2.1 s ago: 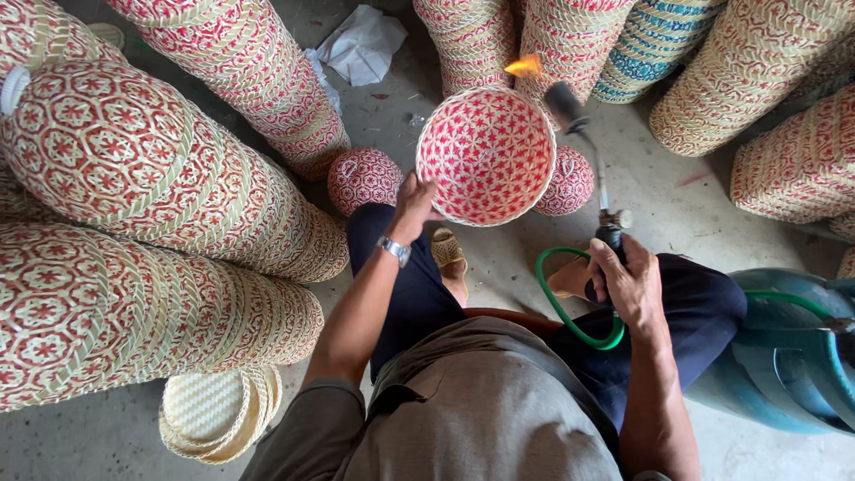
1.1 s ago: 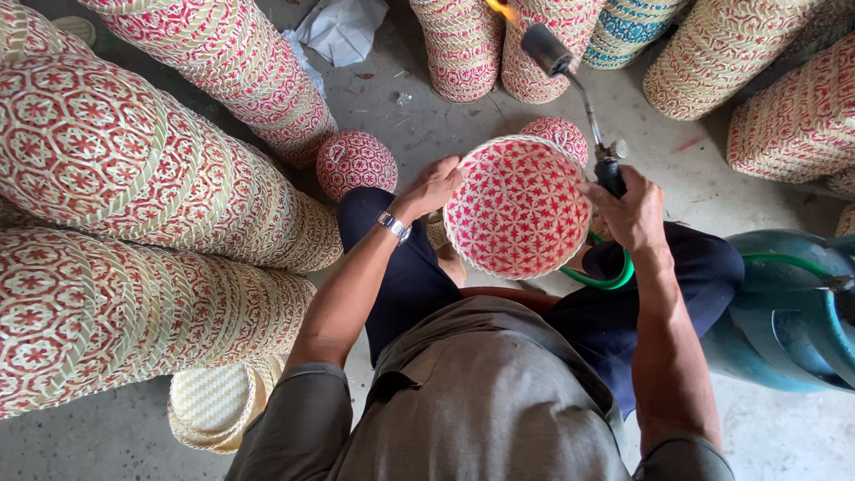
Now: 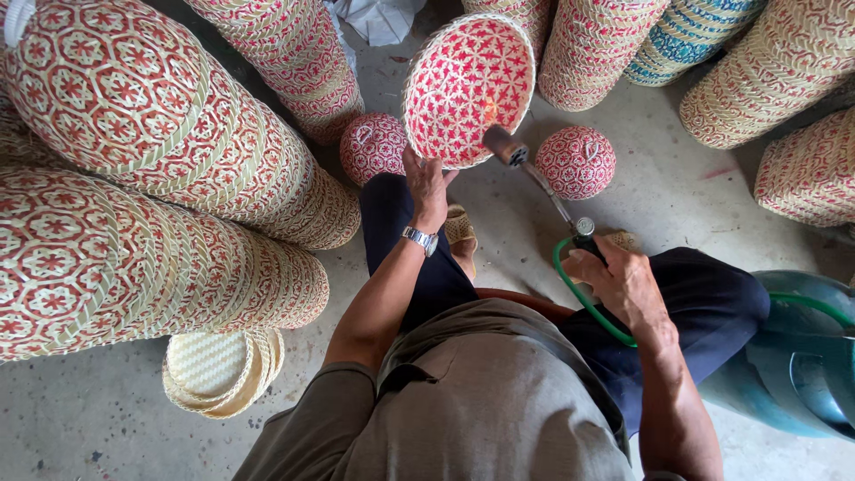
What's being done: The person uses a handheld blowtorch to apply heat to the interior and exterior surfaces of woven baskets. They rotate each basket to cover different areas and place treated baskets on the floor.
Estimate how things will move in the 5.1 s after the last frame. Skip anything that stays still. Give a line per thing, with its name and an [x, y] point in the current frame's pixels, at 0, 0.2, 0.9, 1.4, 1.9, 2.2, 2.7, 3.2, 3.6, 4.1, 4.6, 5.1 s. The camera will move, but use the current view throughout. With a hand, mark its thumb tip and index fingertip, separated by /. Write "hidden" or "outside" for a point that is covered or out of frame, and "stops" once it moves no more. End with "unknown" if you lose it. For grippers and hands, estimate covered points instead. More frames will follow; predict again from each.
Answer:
red patterned woven basket lid: [469, 91] [473, 97] [456, 73] [505, 108] [473, 75] [472, 79] [474, 92] [484, 105] [501, 118] [472, 90] [461, 109] [478, 86]
blowtorch with green hose: [560, 208] [575, 192] [585, 196] [581, 168] [602, 212] [620, 196] [618, 189] [612, 169] [586, 188] [638, 197] [625, 198] [604, 184]
left hand: [435, 156]/[418, 139] [445, 163]/[427, 148] [428, 147]/[409, 131] [453, 159]/[448, 137] [417, 117]/[418, 110] [405, 100]/[408, 89] [412, 92]/[412, 93] [425, 95]/[423, 88] [439, 107]/[434, 114] [415, 72]/[411, 51] [449, 45]/[450, 21] [457, 78]/[454, 50]
right hand: [576, 255]/[581, 255] [575, 235]/[589, 239] [589, 244]/[594, 258] [581, 218]/[590, 225] [621, 257]/[623, 285] [633, 238]/[630, 268] [628, 225]/[624, 254] [620, 214]/[615, 240] [594, 225]/[599, 245] [643, 240]/[639, 270] [641, 240]/[638, 271] [622, 224]/[623, 254]

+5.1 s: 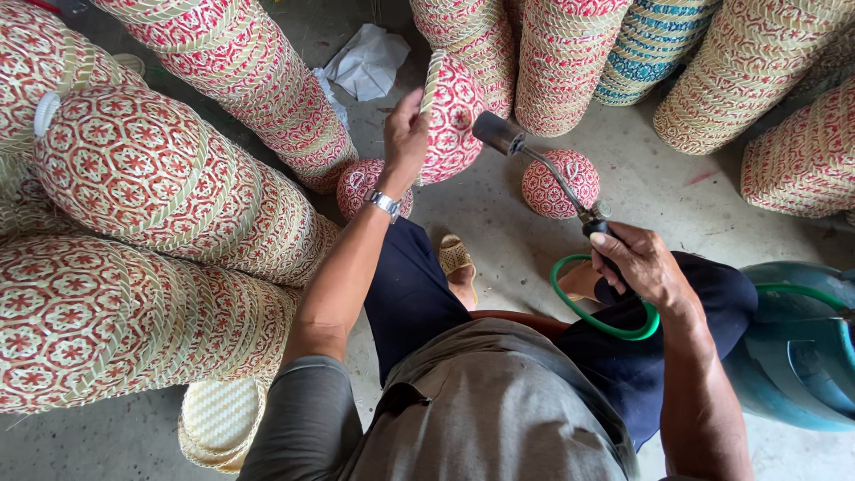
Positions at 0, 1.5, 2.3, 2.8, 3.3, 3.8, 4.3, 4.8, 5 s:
red patterned woven basket lid: [449, 118] [415, 91] [444, 129] [371, 126] [355, 186] [361, 198] [367, 192] stops
blowtorch with green hose: [572, 195] [537, 216] [549, 177] [604, 168] [584, 154] [640, 169] [704, 227] [682, 207] [707, 192]
left hand: [429, 113]/[423, 88] [350, 129]/[359, 117] [408, 130]/[408, 119] [311, 153]/[316, 144] [332, 215]/[325, 214] [360, 200]/[340, 196] [351, 179]/[349, 179] [362, 187]/[339, 168] [367, 170]/[344, 148]
right hand: [593, 231]/[599, 259] [572, 254]/[581, 277] [582, 221]/[589, 242] [618, 215]/[613, 230] [600, 206]/[597, 226] [635, 190]/[634, 203] [704, 208]/[701, 212] [679, 186]/[679, 195] [706, 190]/[701, 196]

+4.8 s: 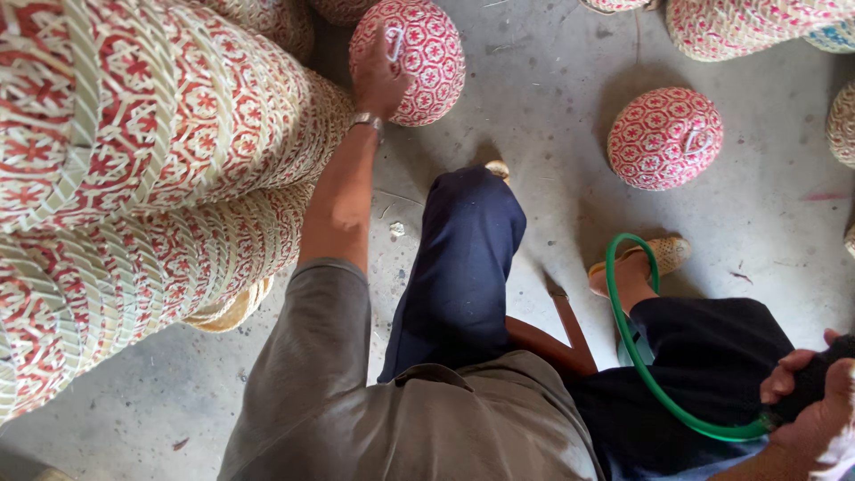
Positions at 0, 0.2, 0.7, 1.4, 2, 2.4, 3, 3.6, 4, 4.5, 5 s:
red patterned woven basket lid: [664, 138] [664, 138] [663, 142] [604, 148] [557, 122] outside outside [600, 53] [605, 46] [593, 51] [549, 103]
blowtorch with green hose: [822, 377] outside outside outside outside [698, 388] [738, 436] outside [734, 420] [747, 462] outside
left hand: [404, 76]/[379, 29] [421, 60]/[396, 15] [680, 160]/[694, 144] [641, 162]/[641, 148] [566, 181]/[539, 157] [466, 106]/[460, 63] [400, 102]/[438, 43] [484, 150]/[533, 99] [480, 167]/[525, 115] [496, 145]/[527, 102] [489, 161]/[524, 124]
right hand: [849, 366]/[824, 347] outside outside outside [830, 395]/[791, 384] [686, 451]/[668, 455] outside outside [722, 478]/outside outside outside

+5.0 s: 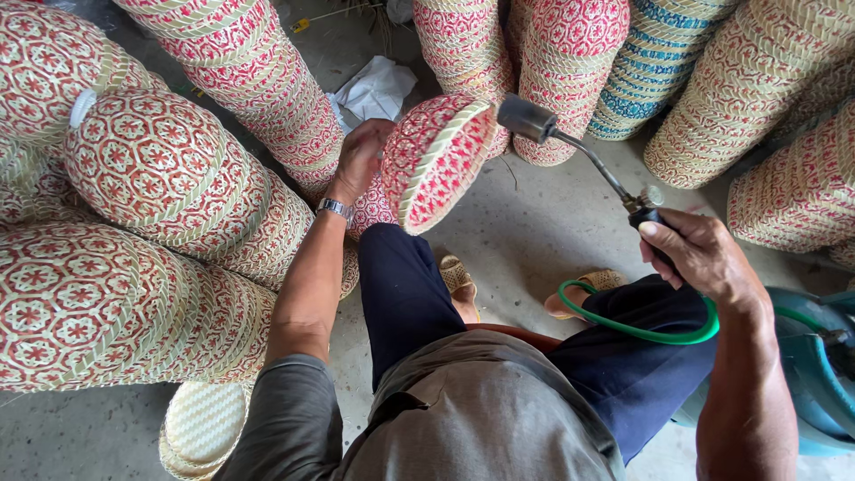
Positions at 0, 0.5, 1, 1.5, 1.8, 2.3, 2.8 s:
red patterned woven basket lid: [437, 162] [450, 152] [519, 200] [537, 262] [502, 183] [452, 136] [427, 138]
blowtorch with green hose: [608, 176] [610, 172] [619, 152] [589, 164] [559, 170] [513, 211] [518, 237]
left hand: [380, 132]/[394, 126] [390, 176]/[415, 161] [452, 188]/[463, 175] [487, 227]/[483, 220] [449, 215]/[456, 209] [421, 200]/[407, 179] [414, 201]/[398, 188]
right hand: [642, 226]/[650, 256] [599, 229]/[599, 238] [587, 212]/[599, 216] [590, 219]/[604, 227] [579, 206]/[582, 230] [531, 262]/[540, 252] [546, 278]/[557, 285]

